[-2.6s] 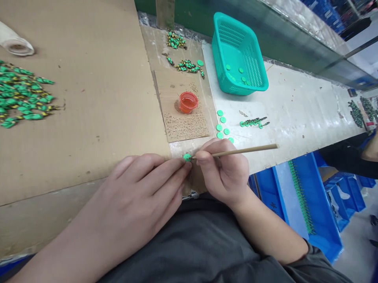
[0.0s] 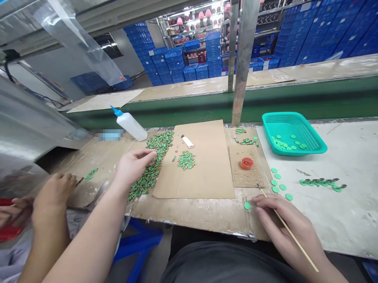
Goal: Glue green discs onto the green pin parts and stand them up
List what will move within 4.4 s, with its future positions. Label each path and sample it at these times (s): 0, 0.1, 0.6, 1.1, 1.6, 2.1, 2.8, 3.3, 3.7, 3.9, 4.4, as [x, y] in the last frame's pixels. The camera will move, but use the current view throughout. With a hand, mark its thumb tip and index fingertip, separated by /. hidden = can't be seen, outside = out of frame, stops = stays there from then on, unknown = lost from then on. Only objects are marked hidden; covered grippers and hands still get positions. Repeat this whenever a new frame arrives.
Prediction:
wooden glue stick with needle tip: [288, 229] [290, 231] [288, 208] [298, 213] [291, 203] [284, 189] [287, 190] [297, 189] [281, 182] [280, 182] [272, 178]
green pin part: hidden hidden [249, 196] [256, 207] [245, 199] [250, 198] [252, 199] [253, 201] [253, 201] [253, 202] hidden
right hand: [261, 210]/[257, 210] [260, 209]/[256, 210] [244, 205]/[256, 200] [261, 209]/[269, 211] [288, 203]/[279, 197] [276, 199]/[272, 201] [277, 201]/[274, 203] [275, 202]/[277, 208] [259, 195]/[256, 187] [256, 196]/[253, 188] [257, 196]/[252, 193]

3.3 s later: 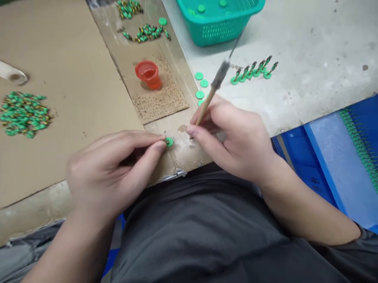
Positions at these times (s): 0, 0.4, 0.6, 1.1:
wooden glue stick with needle tip: [211, 93] [190, 92] [189, 93] [173, 90]
right hand: [185, 130]/[190, 137] [163, 130]/[157, 119] [159, 133]/[155, 122] [157, 133]/[154, 132]

